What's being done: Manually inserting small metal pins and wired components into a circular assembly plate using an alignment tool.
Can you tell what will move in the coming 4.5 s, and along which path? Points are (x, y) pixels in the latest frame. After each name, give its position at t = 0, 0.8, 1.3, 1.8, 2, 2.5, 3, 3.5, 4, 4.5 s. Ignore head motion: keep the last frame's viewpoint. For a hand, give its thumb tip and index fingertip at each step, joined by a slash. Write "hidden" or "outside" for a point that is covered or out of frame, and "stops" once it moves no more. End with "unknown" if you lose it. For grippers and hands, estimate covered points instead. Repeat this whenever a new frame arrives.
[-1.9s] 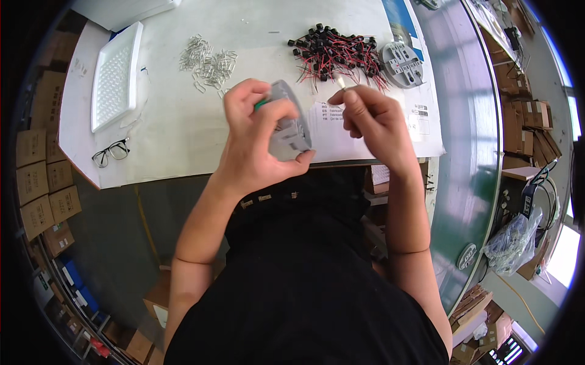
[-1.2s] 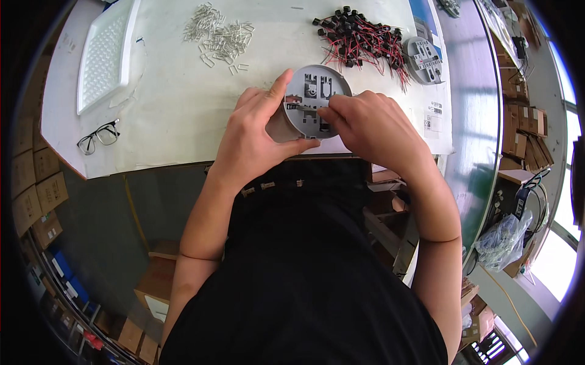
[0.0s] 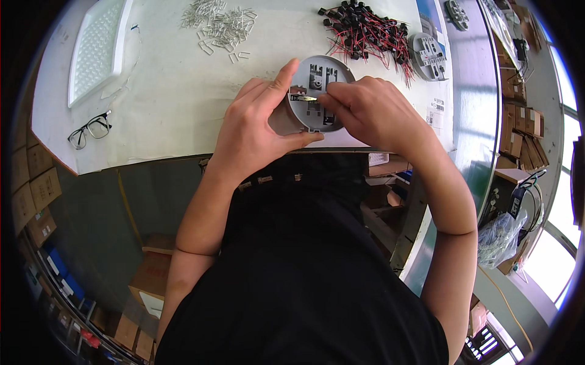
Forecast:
round gray assembly plate: (320, 93) (320, 95) (317, 99) (335, 92) (343, 98) (478, 122) (491, 150) stops
round gray assembly plate: (429, 57) (429, 57) (429, 57) (429, 57) (429, 57) (429, 57) (441, 57) (321, 101) (320, 98) (322, 95)
thin metal alignment tool: (309, 99) (305, 98) (306, 97) (316, 92) hidden hidden hidden (259, 41) (226, 55) (250, 31)
left hand: (311, 134)/(300, 55) (312, 134)/(302, 56) (316, 136)/(300, 56) (295, 125)/(289, 58) (283, 105)/(286, 82) (268, 93)/(272, 84) (274, 113)/(269, 82) (315, 131)/(306, 69) stops
right hand: (324, 101)/(345, 107) (317, 100)/(342, 108) (320, 99)/(345, 107) (322, 105)/(336, 102) (314, 136)/(333, 117) (481, 132)/(481, 147) (445, 72)/(443, 86) (282, 44)/(279, 41) (257, 50)/(250, 54) (261, 46)/(263, 37)

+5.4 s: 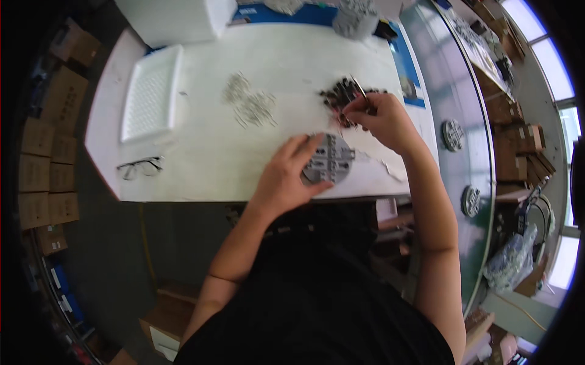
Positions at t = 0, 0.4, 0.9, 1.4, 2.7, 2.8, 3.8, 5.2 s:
round gray assembly plate: (326, 159) (329, 164) (329, 165) (329, 170) (329, 170) (329, 170) (331, 166) (338, 171)
thin metal alignment tool: (360, 90) (342, 113) (343, 122) (345, 122) (410, 96) (407, 94) (356, 158) (403, 142)
small U-shaped metal pin: (317, 138) (333, 143) (331, 144) hidden hidden hidden hidden hidden
left hand: (329, 186)/(321, 138) (328, 190)/(323, 142) (327, 190)/(322, 142) (320, 149)/(320, 133) (350, 142)/(345, 114) (354, 141)/(350, 112) (328, 169)/(323, 165) (346, 188)/(353, 140)
right hand: (347, 123)/(347, 119) (339, 141)/(345, 136) (337, 144)/(349, 145) (338, 138)/(343, 145) (403, 107)/(404, 99) (399, 111)/(400, 103) (351, 172)/(351, 161) (414, 139)/(396, 164)

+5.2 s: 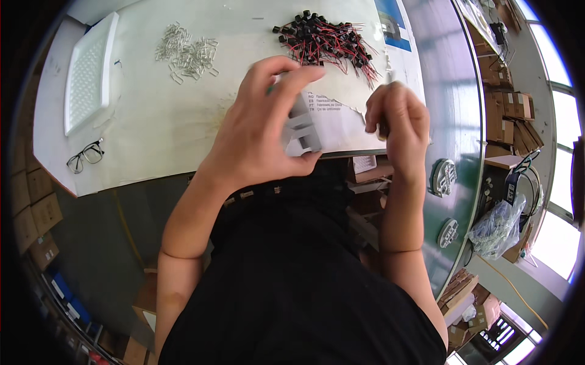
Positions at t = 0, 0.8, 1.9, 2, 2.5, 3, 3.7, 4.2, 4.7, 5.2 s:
round gray assembly plate: (448, 233) (448, 233) (448, 233) (448, 233) (448, 233) (448, 233) (448, 233) (429, 277) (445, 281) (445, 281)
round gray assembly plate: (300, 121) (289, 114) (288, 114) (286, 113) (265, 109) (464, 136) (475, 179) stops
round gray assembly plate: (444, 177) (444, 177) (444, 177) (444, 177) (444, 177) (444, 177) (434, 212) (441, 161) (433, 148) (258, 110)
thin metal alignment tool: (388, 84) (279, 117) (269, 117) (268, 118) (434, 133) (480, 144) (406, 211) (411, 184) (415, 154) (417, 124)
black buzzer with red wires: hidden (265, 110) (265, 111) (263, 111) (250, 95) hidden hidden hidden hidden hidden
left hand: (312, 142)/(317, 79) (295, 154)/(267, 80) (297, 154)/(264, 82) (295, 154)/(262, 82) (237, 109)/(245, 93) (240, 96)/(248, 86) (397, 178)/(393, 144) (412, 131)/(421, 117) (397, 119)/(407, 99) (239, 112)/(232, 93)
right hand: (404, 81)/(378, 112) (295, 120)/(319, 129) (280, 121)/(304, 128) (281, 121)/(303, 129) (274, 147)/(299, 121) (478, 148)/(479, 155) (389, 219)/(450, 185) (422, 273)/(424, 284) (463, 228)/(464, 224) (382, 116)/(381, 107)

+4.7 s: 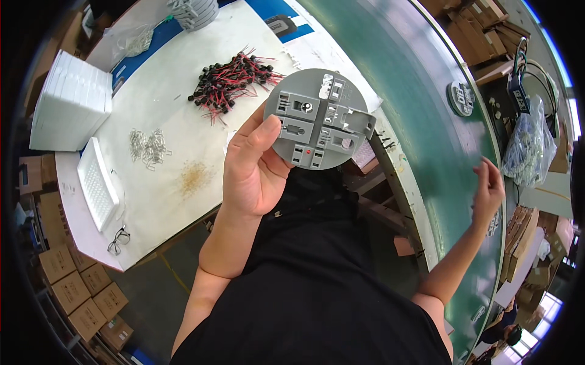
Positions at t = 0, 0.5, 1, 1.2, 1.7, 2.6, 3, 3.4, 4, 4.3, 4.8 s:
round gray assembly plate: (316, 119) (203, 167) (208, 168) (222, 160) (194, 170) (220, 161) (133, 175) (213, 159) (196, 160) (196, 160) (211, 157)
thin metal alignment tool: (344, 128) (329, 99) (190, 80) (181, 86) (224, 100) (295, 90) (317, 89) (275, 96) (251, 137) (264, 144) (235, 150)
black buzzer with red wires: hidden hidden hidden hidden (214, 128) (291, 93) (314, 91) (264, 128) (235, 159) (248, 152) (248, 150)
left hand: (264, 120)/(283, 91) (188, 177)/(186, 164) (228, 192)/(192, 156) (241, 182)/(204, 148) (188, 149)/(182, 139) (240, 186)/(202, 138) (137, 223)/(130, 161) (235, 179)/(200, 146) (216, 175)/(211, 171) (217, 177)/(210, 176) (228, 157)/(211, 150)
right hand: (484, 168)/(485, 162) (296, 114)/(294, 106) (201, 100)/(203, 93) (202, 96)/(201, 88) (204, 135)/(202, 125) (280, 95)/(272, 92) (305, 94)/(291, 90) (252, 131)/(248, 122) (224, 170)/(221, 154) (245, 161)/(234, 148) (237, 146)/(243, 141)

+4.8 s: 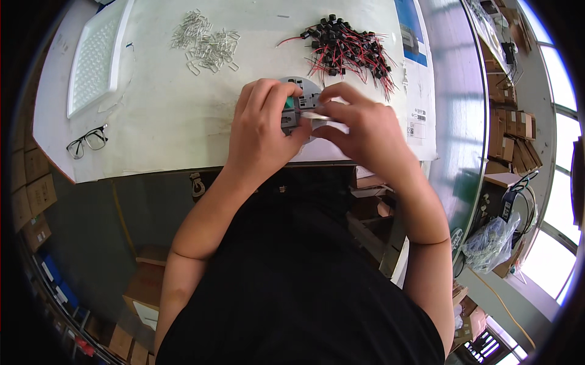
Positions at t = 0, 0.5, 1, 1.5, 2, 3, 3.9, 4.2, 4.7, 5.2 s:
round gray assembly plate: (298, 108) (297, 108) (296, 114) (296, 114) (296, 114) (302, 112) (309, 115) stops
thin metal alignment tool: (318, 116) (367, 97) (226, 47) (329, 48) (317, 46) (317, 95) (318, 111) (304, 118) (302, 118) (298, 116)
black buzzer with red wires: (325, 123) (322, 120) (320, 117) (320, 117) (320, 117) hidden (286, 109) stops
small U-shaped metal pin: hidden hidden hidden (309, 80) (295, 82) hidden hidden hidden hidden hidden
left hand: (302, 116)/(297, 98) (305, 114)/(299, 94) (256, 126)/(249, 107) (276, 110)/(276, 89) (277, 109)/(279, 89) (296, 90)/(294, 73) (304, 154)/(284, 103) (304, 152)/(284, 79) (304, 153)/(282, 82) (306, 151)/(286, 79)
right hand: (325, 115)/(332, 114) (339, 78)/(326, 108) (241, 70)/(250, 61) (316, 83)/(321, 75) (306, 80)/(315, 69) (313, 103)/(316, 80) (327, 109)/(334, 115) (317, 124)/(333, 128) (313, 125)/(327, 129) (311, 121)/(325, 124)

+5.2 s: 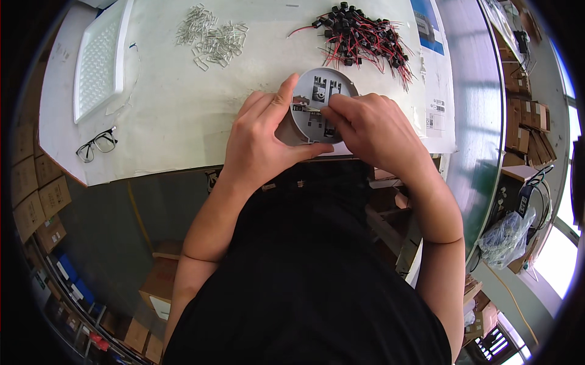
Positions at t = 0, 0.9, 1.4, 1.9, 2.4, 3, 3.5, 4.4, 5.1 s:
round gray assembly plate: (324, 105) (327, 105) (482, 95) (494, 158) stops
thin metal alignment tool: (314, 109) (317, 108) (350, 50) (375, 8) outside outside (355, 82) (281, 26) outside
round gray assembly plate: hidden hidden outside outside outside outside (316, 104) stops
left hand: (323, 145)/(300, 71) (321, 146)/(297, 72) (260, 101)/(273, 90) outside outside (283, 22)/(277, 2) (254, 120)/(252, 94) (227, 71)/(231, 44) (235, 101)/(232, 84)
right hand: (327, 114)/(342, 117) (330, 117)/(342, 113) (495, 101)/(494, 98) outside outside outside (347, 84)/(363, 89) (269, 47)/(269, 40) (267, 19)/(271, 11)

